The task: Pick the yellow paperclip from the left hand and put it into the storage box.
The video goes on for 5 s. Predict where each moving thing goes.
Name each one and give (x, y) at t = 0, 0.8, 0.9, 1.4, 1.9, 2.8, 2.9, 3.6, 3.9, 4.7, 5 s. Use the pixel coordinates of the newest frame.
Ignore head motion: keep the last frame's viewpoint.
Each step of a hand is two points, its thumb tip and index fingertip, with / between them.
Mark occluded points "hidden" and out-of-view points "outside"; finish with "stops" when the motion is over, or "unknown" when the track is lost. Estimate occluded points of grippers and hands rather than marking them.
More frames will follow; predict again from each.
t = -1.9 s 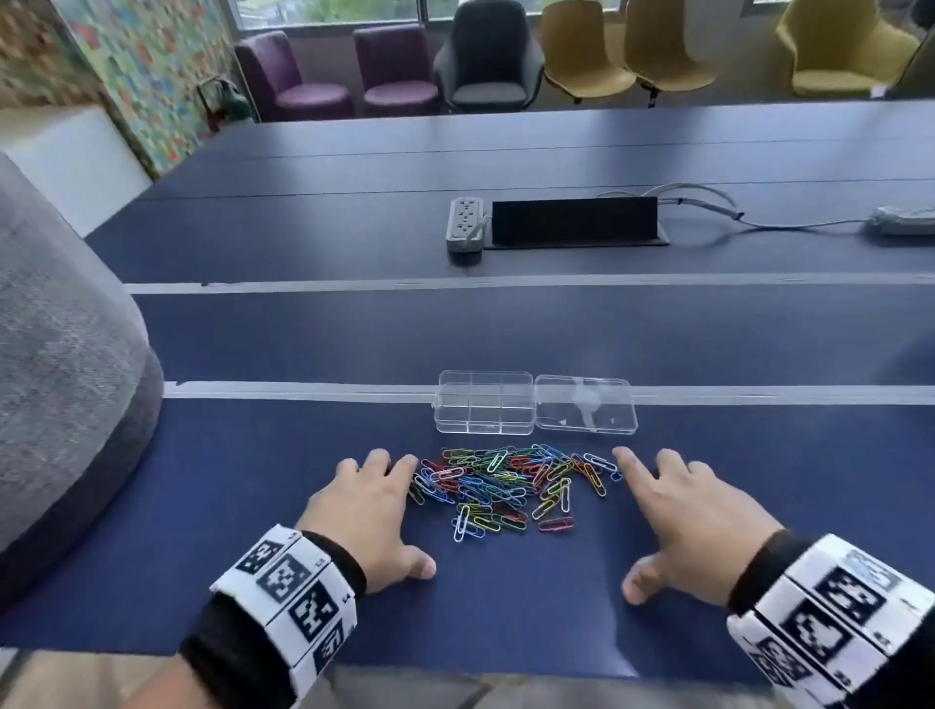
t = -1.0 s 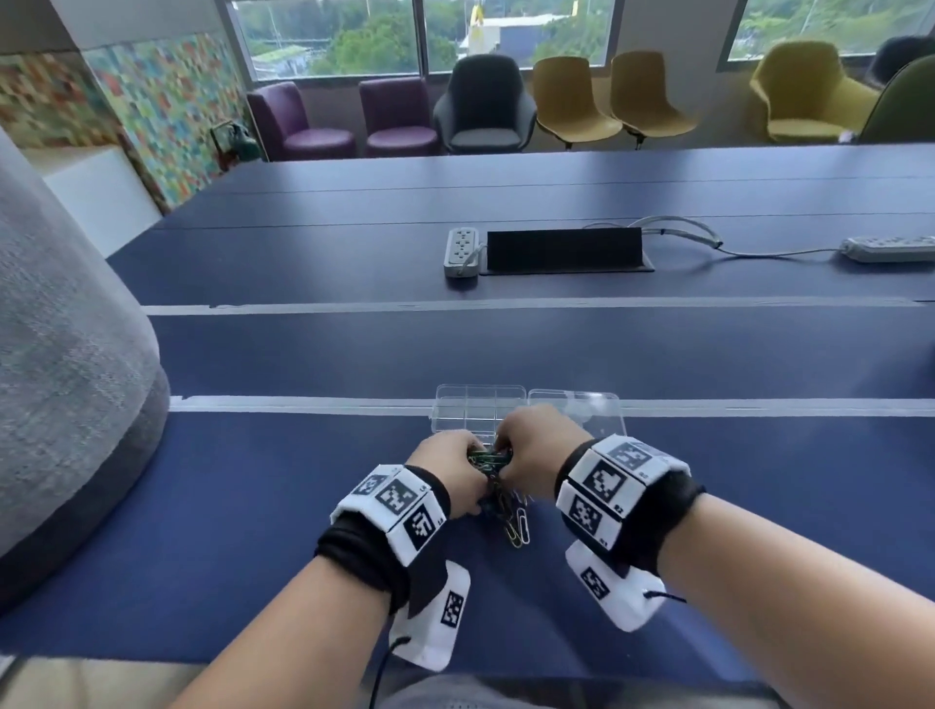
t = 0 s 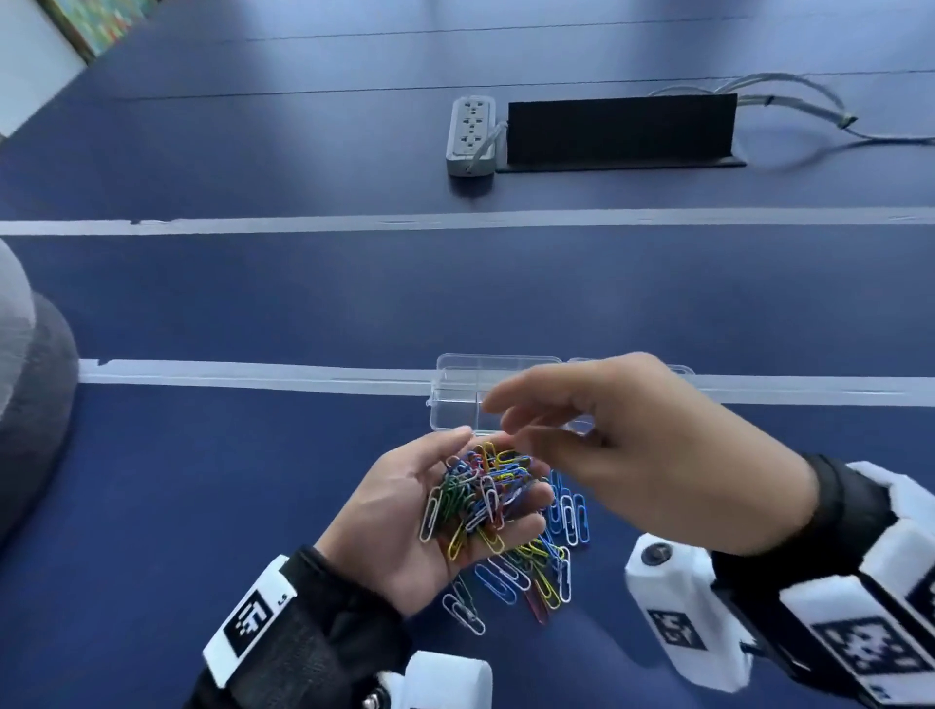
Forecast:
bunch of colored paperclips: (476, 494) (540, 456) (534, 455) (484, 434) (460, 423) (508, 489) (509, 492) (514, 480) (513, 493) stops
yellow paperclip: hidden (580, 433) (575, 429) (527, 398) (486, 381) (545, 399) (546, 378) (529, 388) stops
white paperclip: (430, 515) (487, 469) (482, 469) (440, 453) (420, 442) (464, 494) stops
left hand: (480, 428)/(536, 446) (542, 403)/(611, 417) (535, 402)/(599, 414) (491, 385)/(548, 392) (473, 376)/(513, 379) (533, 438)/(573, 445) (533, 441)/(576, 452) (519, 426)/(574, 432) (522, 429)/(579, 448) (523, 428)/(553, 455) (522, 429)/(572, 442)
right hand: (518, 431)/(476, 414) (582, 414)/(569, 413) (577, 414)/(567, 412) (522, 411)/(492, 394) (487, 385)/(476, 385) (534, 372)/(542, 384) (534, 350)/(541, 363) (540, 362)/(516, 367) (533, 485)/(514, 483) (519, 491)/(501, 490) (516, 468)/(508, 475)

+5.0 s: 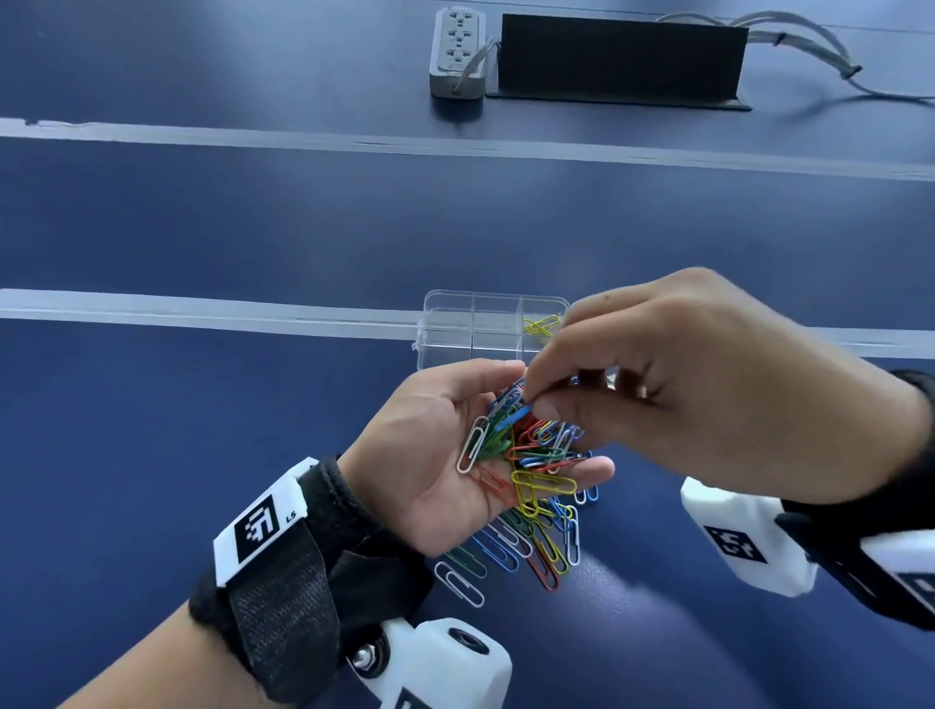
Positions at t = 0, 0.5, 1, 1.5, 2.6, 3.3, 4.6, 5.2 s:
blue paperclip: (513, 418) (582, 411) (603, 367) (537, 359) stops
blue paperclip: hidden hidden hidden (558, 402) (560, 389) (565, 382) hidden hidden
white paperclip: (472, 444) (470, 445) (472, 445) (477, 455) (474, 449) (476, 451) (476, 455) (478, 462)
left hand: (534, 369)/(593, 384) (528, 371)/(604, 370) (531, 372)/(606, 374) (540, 384)/(613, 396) (528, 374)/(608, 380) (533, 373)/(611, 382) (533, 373)/(599, 383) (539, 387)/(616, 405)
right hand: (536, 410)/(523, 420) (604, 406)/(559, 414) (616, 379)/(586, 380) (563, 331)/(549, 343) (591, 386)/(580, 392) (578, 347)/(544, 373) (505, 395)/(542, 401) (537, 321)/(559, 337)

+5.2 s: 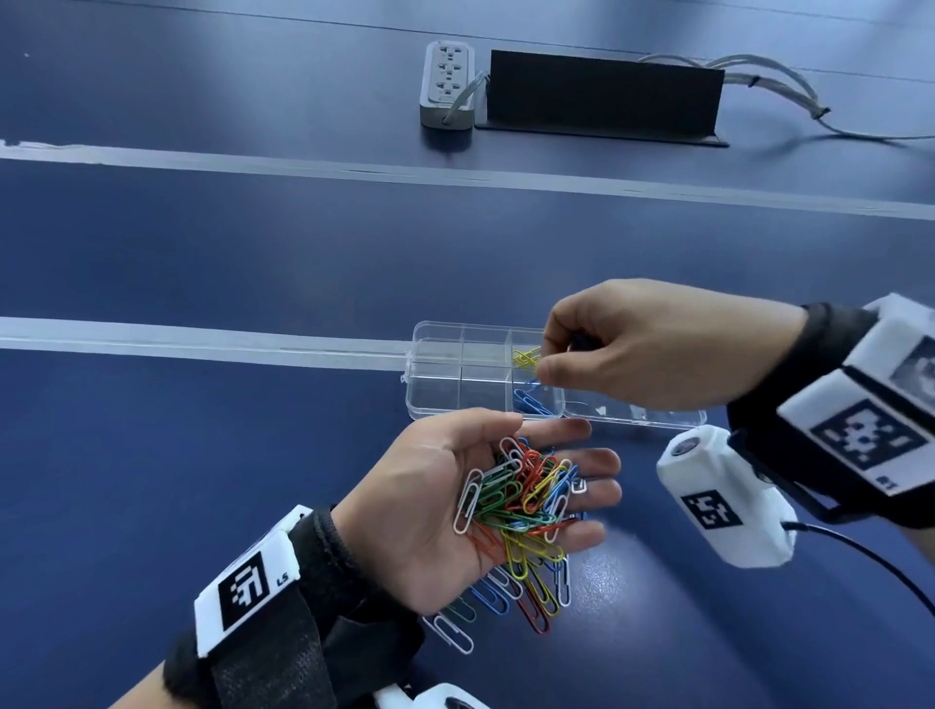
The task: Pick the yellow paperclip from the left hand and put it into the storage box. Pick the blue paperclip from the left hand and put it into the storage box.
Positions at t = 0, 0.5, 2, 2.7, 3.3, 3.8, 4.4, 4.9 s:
bunch of colored paperclips: (522, 494) (516, 485) (501, 504) (513, 484) (512, 481) stops
white paperclip: (467, 503) (463, 497) hidden (485, 421) (606, 434) hidden hidden hidden
left hand: (530, 426)/(607, 444) (522, 420)/(598, 436) (489, 412)/(551, 410) (512, 396)/(575, 398) (507, 398)/(574, 406) (512, 403)/(589, 411) (512, 402)/(567, 411) (539, 421)/(575, 435)
right hand: (526, 356)/(549, 371) (540, 350)/(515, 350) (442, 450)/(449, 468) (482, 413)/(498, 418) (513, 406)/(491, 411) (538, 369)/(494, 391) (533, 450)/(526, 457) (551, 399)/(516, 416)

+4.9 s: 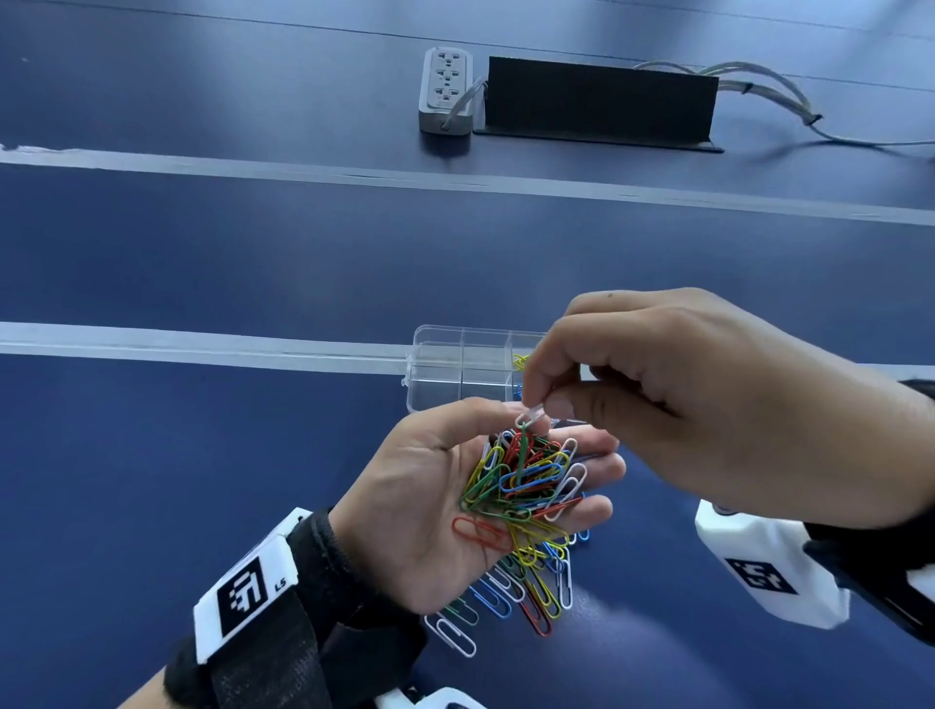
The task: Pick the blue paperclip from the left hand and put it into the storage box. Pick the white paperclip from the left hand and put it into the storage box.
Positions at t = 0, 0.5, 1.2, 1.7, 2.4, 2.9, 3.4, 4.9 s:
bunch of colored paperclips: (523, 482) (522, 475) (514, 469) (520, 470) (520, 472) (515, 474) (523, 486) (503, 464)
white paperclip: hidden hidden (631, 412) (671, 420) (659, 393) (654, 391) (465, 335) (434, 356)
red paperclip: (481, 534) (480, 528) (476, 525) (479, 524) (482, 526) (481, 525) (489, 534) (473, 514)
left hand: (542, 425)/(578, 439) (535, 402)/(567, 420) (527, 404)/(550, 412) (523, 409)/(593, 392) (523, 411)/(589, 389) (518, 403)/(590, 390) (539, 423)/(607, 413) (500, 390)/(576, 386)
right hand: (554, 403)/(520, 420) (558, 394)/(526, 415) (622, 335)/(623, 378) (614, 402)/(627, 380) (567, 444)/(574, 450) (568, 452)/(565, 454) (471, 310)/(478, 326) (538, 486)/(525, 466)

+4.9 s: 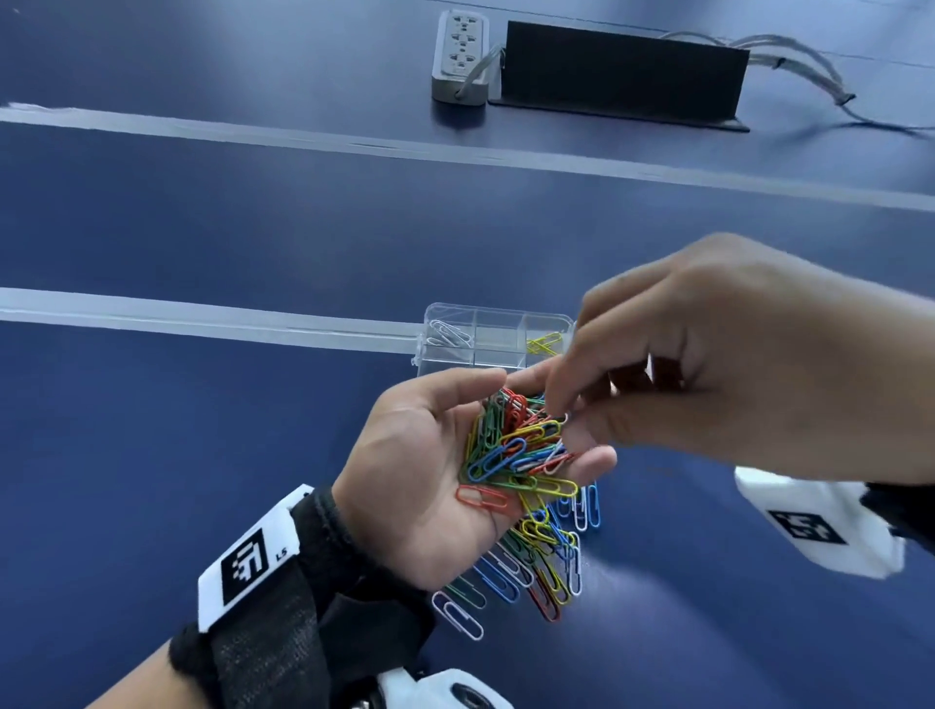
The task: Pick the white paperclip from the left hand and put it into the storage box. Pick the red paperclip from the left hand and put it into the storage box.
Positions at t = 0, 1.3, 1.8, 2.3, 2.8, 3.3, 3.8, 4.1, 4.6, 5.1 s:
red paperclip: (484, 498) (495, 506) (494, 506) (532, 460) (576, 407) (627, 347) (582, 338) (560, 334) (530, 329) (491, 339)
left hand: (514, 373)/(594, 371) (509, 390)/(573, 388) (510, 375)/(558, 393) (510, 378)/(570, 375) (506, 375)/(590, 361) (510, 378)/(594, 369) (524, 382)/(598, 392) (522, 379)/(603, 379) (527, 389)/(609, 395) (516, 381)/(606, 382)
right hand: (557, 473)/(542, 452) (568, 437)/(537, 440) (510, 488)/(497, 471) (518, 388)/(492, 383) (560, 466)/(562, 442) (640, 388)/(667, 372) (497, 412)/(498, 412) (499, 388)/(515, 395) (525, 308)/(533, 327) (505, 307)/(473, 305)

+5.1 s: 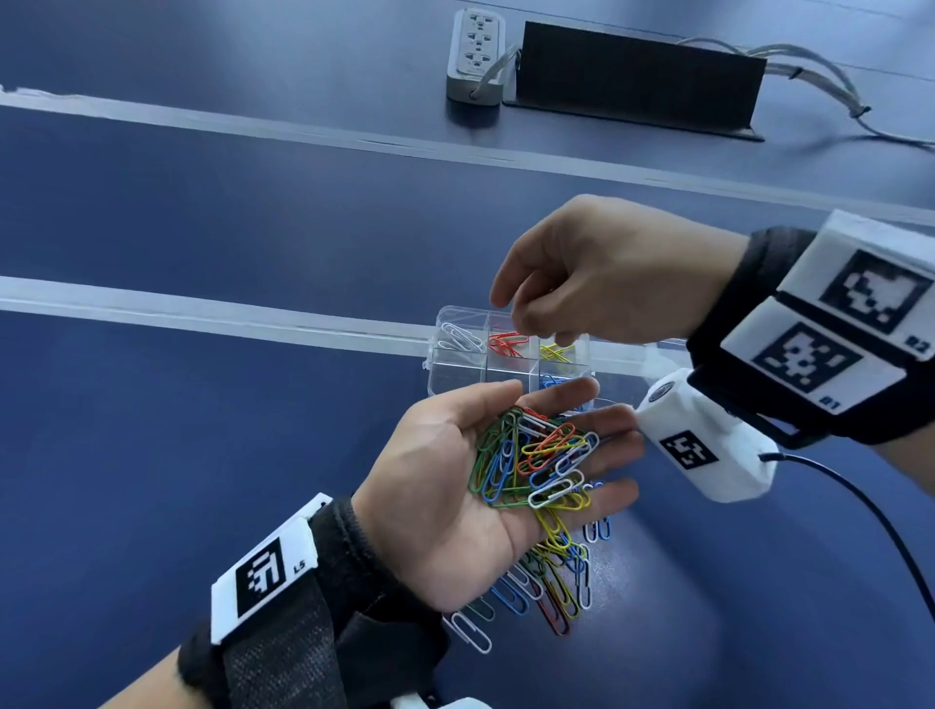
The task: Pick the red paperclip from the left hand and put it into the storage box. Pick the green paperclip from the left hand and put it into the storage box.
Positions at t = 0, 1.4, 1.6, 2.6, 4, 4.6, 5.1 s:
bunch of colored paperclips: (532, 462) (524, 447) (524, 445) (524, 456) (526, 452) (518, 444) (528, 461)
red paperclip: (548, 439) (549, 400) (533, 398) (521, 403) (529, 316) (510, 345) hidden
left hand: (532, 388)/(624, 392) (514, 374)/(603, 359) (512, 371)/(595, 359) (490, 393)/(550, 387) (535, 393)/(610, 367) (503, 370)/(594, 360) (453, 337)/(570, 362)
right hand: (520, 311)/(487, 309) (590, 408)/(570, 415) (581, 403)/(524, 408) (514, 402)/(501, 401) (521, 289)/(521, 301) (513, 297)/(489, 310) (465, 438)/(439, 434)

